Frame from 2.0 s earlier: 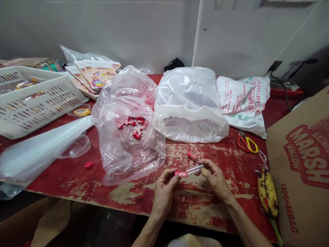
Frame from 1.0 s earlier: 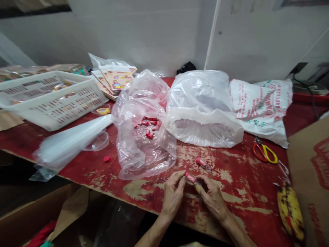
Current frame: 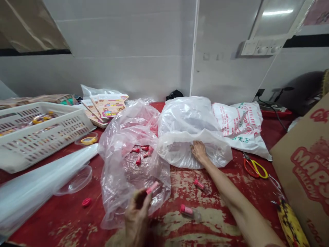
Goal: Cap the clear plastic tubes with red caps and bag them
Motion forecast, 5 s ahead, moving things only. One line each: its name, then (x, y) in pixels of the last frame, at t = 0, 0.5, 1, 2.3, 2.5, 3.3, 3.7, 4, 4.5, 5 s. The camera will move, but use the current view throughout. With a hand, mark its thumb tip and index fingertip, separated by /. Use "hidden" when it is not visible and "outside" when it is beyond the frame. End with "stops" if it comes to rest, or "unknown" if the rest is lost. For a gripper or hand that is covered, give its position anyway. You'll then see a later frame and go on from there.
clear tube with red cap: (153, 188) (167, 205) (190, 205) (179, 199) (182, 178) (178, 192) stops
clear tube with red cap: hidden hidden hidden hidden hidden hidden (143, 175) (144, 191) (156, 192) (180, 199)
clear plastic tube: hidden (199, 162) (203, 205) hidden hidden hidden hidden hidden (186, 165) (195, 198)
left hand: (152, 191)/(148, 189) (166, 209)/(162, 205) (188, 207)/(183, 200) (172, 200)/(175, 192) (147, 175)/(147, 173) (139, 161)/(141, 160) (141, 176)/(141, 174) (143, 192)/(140, 190) (153, 196)/(150, 192) (178, 202)/(175, 197)
right hand: (192, 147)/(193, 145) (197, 163)/(193, 158) (211, 211)/(198, 200) (187, 203)/(179, 195) (185, 184)/(182, 180) (177, 149)/(177, 146) (173, 145)/(174, 140) (174, 145)/(176, 141) (184, 165)/(180, 162) (201, 204)/(192, 195)

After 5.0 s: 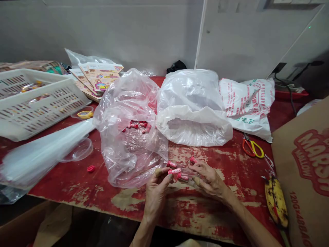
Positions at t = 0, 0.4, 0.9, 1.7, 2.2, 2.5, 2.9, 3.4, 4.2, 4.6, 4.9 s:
clear tube with red cap: (175, 172) (190, 181) (199, 189) (200, 180) (209, 181) (211, 185) (209, 187) (212, 181) (210, 182) (212, 182) (217, 179)
left hand: (173, 174)/(170, 170) (183, 182)/(182, 176) (193, 191)/(193, 181) (187, 187)/(191, 183) (197, 183)/(199, 183) (201, 189)/(206, 188) (205, 194)/(203, 185) (194, 190)/(196, 181) (176, 188)/(180, 183) stops
right hand: (195, 177)/(187, 169) (197, 186)/(192, 179) (202, 192)/(202, 177) (206, 185)/(206, 174) (220, 180)/(223, 175) (215, 185)/(218, 178) (211, 186)/(217, 177) (210, 187)/(214, 175) (210, 186)/(211, 177) (210, 185)/(212, 175) (216, 180)/(220, 170)

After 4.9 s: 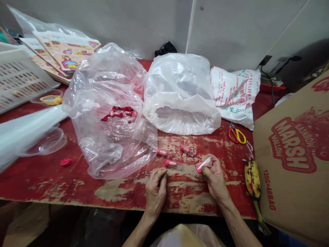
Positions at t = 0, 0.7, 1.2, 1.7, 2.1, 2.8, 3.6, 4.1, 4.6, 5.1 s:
clear tube with red cap: (204, 165) (200, 171) (196, 170) (198, 168) (199, 173) (197, 170) (198, 168) (195, 176) (198, 172) (195, 172)
left hand: (164, 175)/(168, 171) (165, 175)/(168, 171) (165, 176)/(168, 171) (164, 176)/(168, 171) (186, 182)/(185, 174) (181, 178)/(182, 172) (178, 178)/(180, 174) (189, 183)/(187, 177) (180, 178)/(178, 171) (176, 178)/(175, 172)
right hand: (203, 166)/(207, 156) (202, 173)/(205, 162) (199, 174)/(194, 166) (198, 172)/(196, 164) (204, 175)/(206, 164) (201, 175)/(196, 166) (198, 171)/(198, 160) (201, 178)/(204, 168) (200, 177)/(198, 168) (197, 176)/(194, 168)

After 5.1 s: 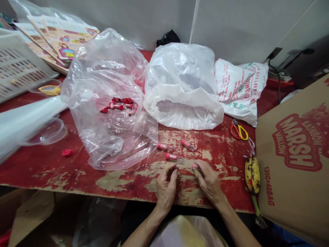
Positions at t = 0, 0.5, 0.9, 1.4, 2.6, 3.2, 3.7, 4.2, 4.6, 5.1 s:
clear tube with red cap: (195, 166) (201, 168) (197, 176) (203, 174) (195, 186) (201, 180) (196, 170) (197, 167) (202, 165) (196, 171)
left hand: (176, 171)/(175, 166) (181, 174)/(183, 168) (189, 181)/(189, 174) (183, 177)/(186, 171) (187, 183)/(191, 181) (192, 187)/(192, 180) (175, 174)/(177, 169) (174, 175)/(175, 168) (175, 175)/(176, 169) (184, 179)/(185, 172)
right hand: (197, 171)/(194, 162) (205, 170)/(208, 162) (203, 179)/(205, 174) (204, 177)/(203, 178) (199, 193)/(196, 184) (208, 182)/(209, 172) (200, 174)/(196, 165) (199, 172)/(195, 162) (207, 165)/(207, 155) (204, 173)/(203, 164)

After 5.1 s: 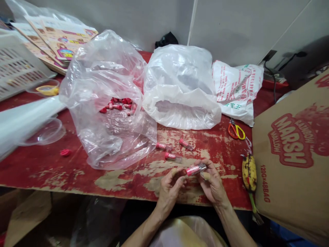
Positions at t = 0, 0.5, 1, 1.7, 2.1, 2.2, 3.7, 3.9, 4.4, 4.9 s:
clear tube with red cap: (186, 145) (186, 145) (186, 145) (184, 145) (192, 157) (196, 160) (189, 163) (191, 163) (193, 166) (189, 170)
clear tube with red cap: (195, 169) (195, 163) (192, 165) (142, 161) (143, 161) (143, 161) (142, 163) stops
left hand: (183, 177)/(184, 170) (178, 174)/(180, 169) (175, 175)/(179, 170) (148, 163)/(144, 158) (147, 163)/(144, 159) (147, 163)/(144, 159) (142, 166)/(133, 158) (141, 167)/(134, 159) (160, 180)/(163, 173) (169, 178)/(174, 174)
right hand: (202, 171)/(201, 162) (199, 168)/(195, 159) (195, 168)/(194, 158) (188, 148)/(186, 139) (195, 158)/(192, 154) (198, 162)/(195, 155) (191, 166)/(190, 159) (191, 167)/(190, 159) (195, 164)/(196, 154) (192, 168)/(194, 162)

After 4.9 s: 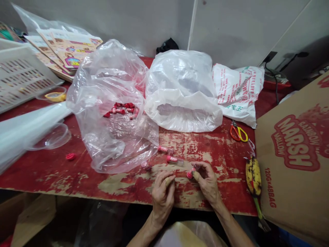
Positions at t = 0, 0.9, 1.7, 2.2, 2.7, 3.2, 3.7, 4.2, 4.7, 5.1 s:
clear tube with red cap: (191, 173) (179, 175) (141, 175) (140, 169) (140, 163) (140, 157) (140, 167) stops
clear tube with red cap: (174, 160) (174, 160) (180, 162) (191, 162) (195, 159) (193, 158) (196, 158) (189, 166) (185, 171) (193, 163)
clear tube with red cap: (146, 166) (146, 166) (146, 166) (145, 162) (146, 150) (147, 156) (147, 160) stops
left hand: (171, 181)/(176, 177) (170, 185)/(168, 175) (146, 174)/(139, 166) (149, 163)/(146, 155) (152, 156)/(150, 147) (148, 159)/(145, 151) (145, 166)/(144, 159) (180, 179)/(179, 168) (181, 172)/(182, 177) (172, 171)/(173, 166)
right hand: (194, 172)/(196, 165) (180, 179)/(179, 167) (185, 166)/(182, 160) (192, 166)/(189, 154) (196, 165)/(194, 152) (194, 163)/(191, 151) (203, 156)/(200, 152) (193, 164)/(194, 164) (190, 167)/(188, 159) (194, 167)/(193, 159)

